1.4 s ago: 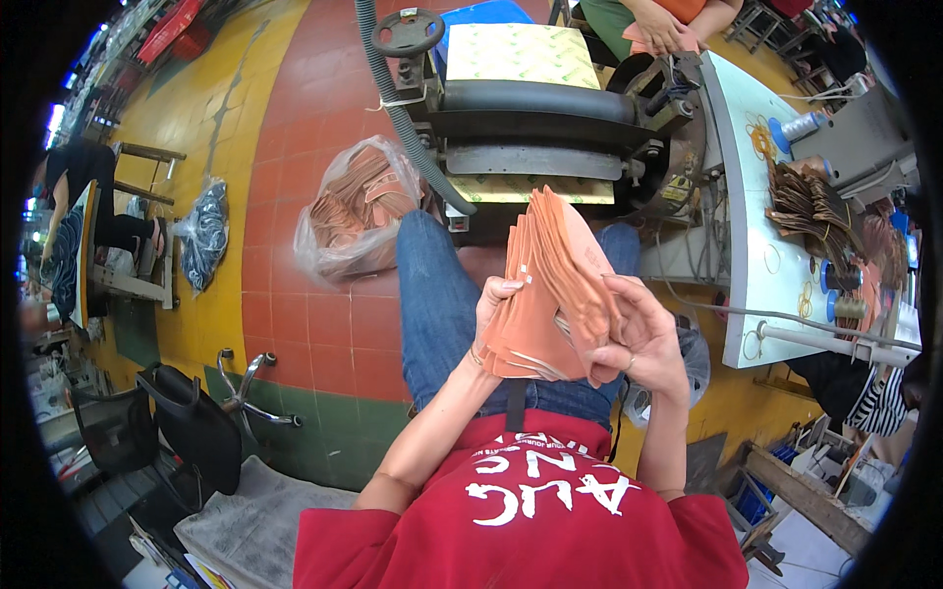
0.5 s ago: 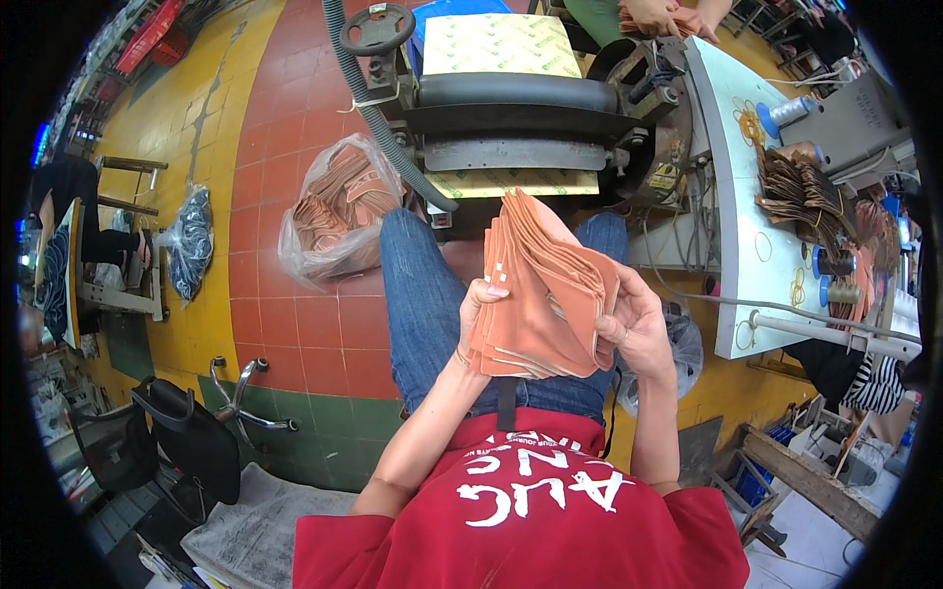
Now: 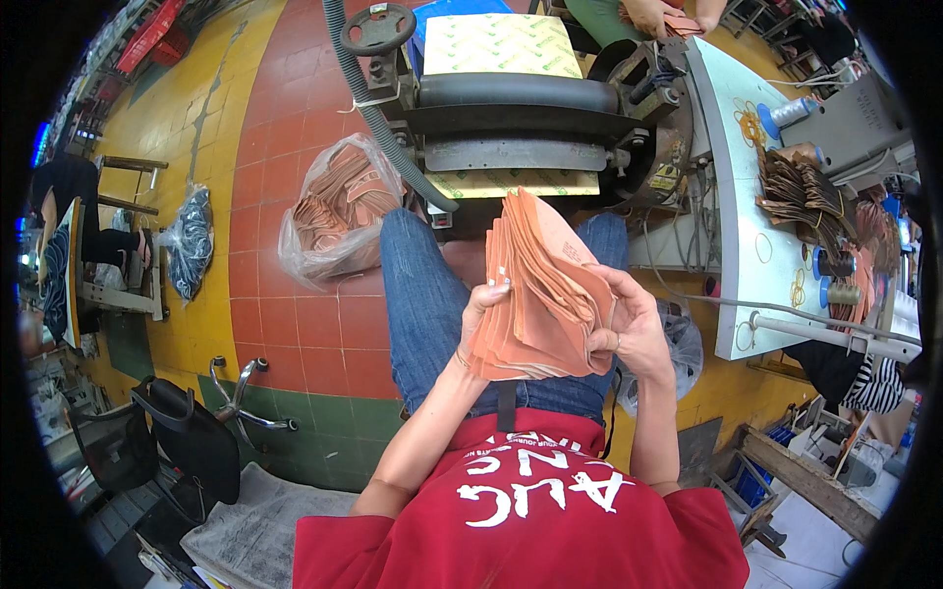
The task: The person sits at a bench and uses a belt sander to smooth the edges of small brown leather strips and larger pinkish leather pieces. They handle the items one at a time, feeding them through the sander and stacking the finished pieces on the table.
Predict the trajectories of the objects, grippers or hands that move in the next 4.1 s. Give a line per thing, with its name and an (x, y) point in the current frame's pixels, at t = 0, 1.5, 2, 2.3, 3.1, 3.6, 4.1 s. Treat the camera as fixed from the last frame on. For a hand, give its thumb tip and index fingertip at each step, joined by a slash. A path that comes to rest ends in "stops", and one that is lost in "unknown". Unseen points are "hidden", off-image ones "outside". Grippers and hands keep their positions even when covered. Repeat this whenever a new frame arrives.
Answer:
stack of pink leather pieces: (523, 306) (507, 301) (500, 301) (500, 307) (535, 324) (559, 325) (518, 313)
second stack of pink leather pieces: hidden (566, 262) (670, 276) (673, 358) (783, 353) (787, 307) (795, 307)
left hand: (500, 290)/(540, 255) (497, 281)/(531, 245) (455, 277)/(530, 244) (452, 278)/(517, 253) (477, 294)/(558, 272) (513, 296)/(594, 276) (482, 288)/(538, 268)
right hand: (592, 348)/(589, 268) (546, 327)/(551, 275) (744, 305)/(723, 232) (754, 383)/(744, 315) (814, 357)/(813, 340) (811, 347)/(824, 349) (539, 326)/(563, 285)

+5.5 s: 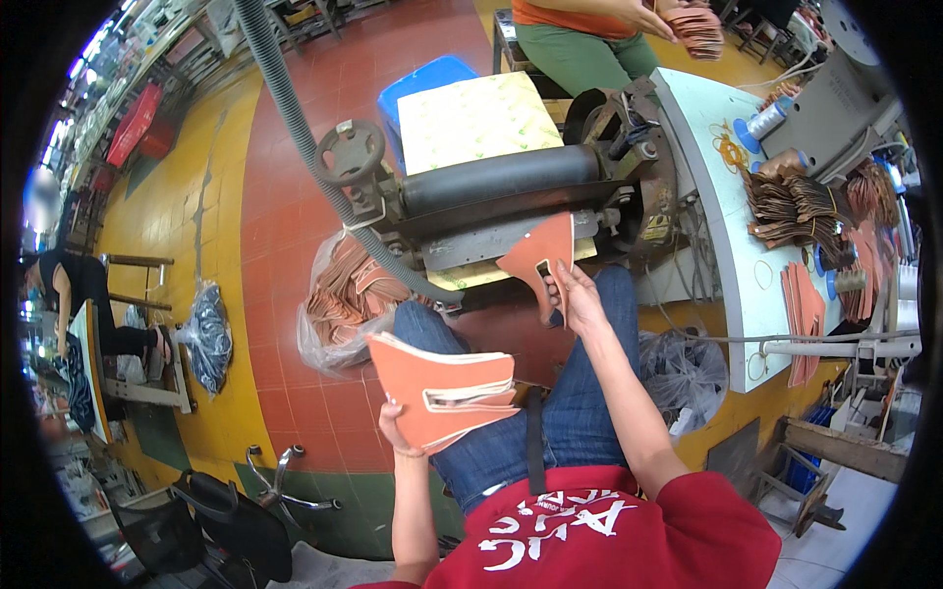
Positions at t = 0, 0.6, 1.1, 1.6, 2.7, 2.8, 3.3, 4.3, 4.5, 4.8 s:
stack of pink leather pieces: (439, 392) (458, 398) (462, 399) (486, 368) (486, 366) (470, 369) (409, 385) (492, 374) (490, 371) (465, 376)
pink slotted leather piece: (542, 258) (543, 248) (509, 148) (509, 148) (509, 148) (509, 148) (509, 148) hidden hidden hidden
pink slotted leather piece: hidden hidden hidden hidden (501, 385) (501, 380) (534, 246) (480, 151) stops
pink slotted leather piece: hidden hidden hidden hidden hidden hidden hidden hidden (498, 382) (537, 324)
left hand: (395, 409)/(408, 369) (412, 416)/(430, 377) (417, 418)/(436, 375) (452, 372)/(478, 349) (444, 365)/(476, 343) (425, 367)/(457, 343) (356, 393)/(377, 364) (462, 374)/(494, 353) (453, 370)/(490, 351) (411, 367)/(450, 345)
right hand: (560, 263)/(553, 262) (546, 275)/(535, 266) (560, 276)/(543, 288) (523, 366)/(530, 329) (521, 388)/(522, 372) (538, 377)/(537, 364) (557, 254)/(554, 252) (518, 369)/(531, 338) (521, 385)/(530, 369) (565, 321)/(556, 308)

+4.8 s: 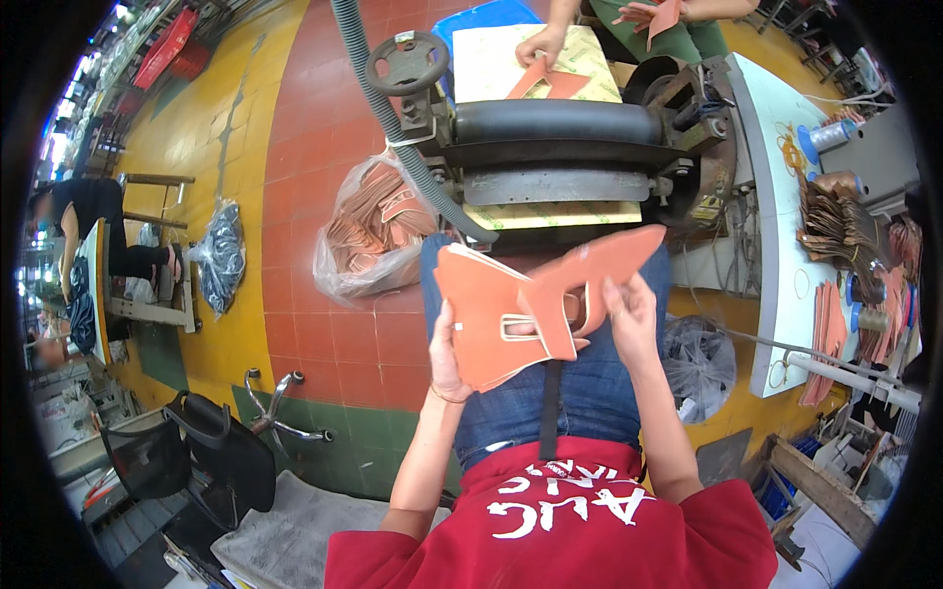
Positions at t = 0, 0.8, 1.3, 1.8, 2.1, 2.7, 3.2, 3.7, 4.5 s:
stack of pink leather pieces: (489, 321) (477, 320) (507, 319) (482, 315) (443, 325) (506, 314) (520, 322) (489, 304) (472, 308)
pink slotted leather piece: (586, 277) (568, 92) (568, 92) (568, 92) (568, 92) (568, 92) hidden hidden hidden
pink slotted leather piece: hidden hidden hidden (582, 244) (573, 197) (565, 88) (565, 88) (565, 88) hidden
pink slotted leather piece: hidden hidden hidden hidden hidden hidden hidden (559, 280) (566, 209)
left hand: (435, 304)/(478, 286) (426, 312)/(465, 292) (491, 339)/(521, 309) (452, 309)/(479, 291) (410, 322)/(438, 300) (475, 309)/(508, 298) (518, 340)/(527, 308) (474, 310)/(487, 291) (451, 308)/(472, 291)
right hand: (605, 282)/(597, 266) (581, 276)/(576, 272) (535, 330)/(555, 287) (601, 251)/(599, 244) (601, 195)/(594, 190) (553, 307)/(565, 275) (533, 330)/(556, 301) (582, 285)/(573, 276) (596, 214)/(584, 211)

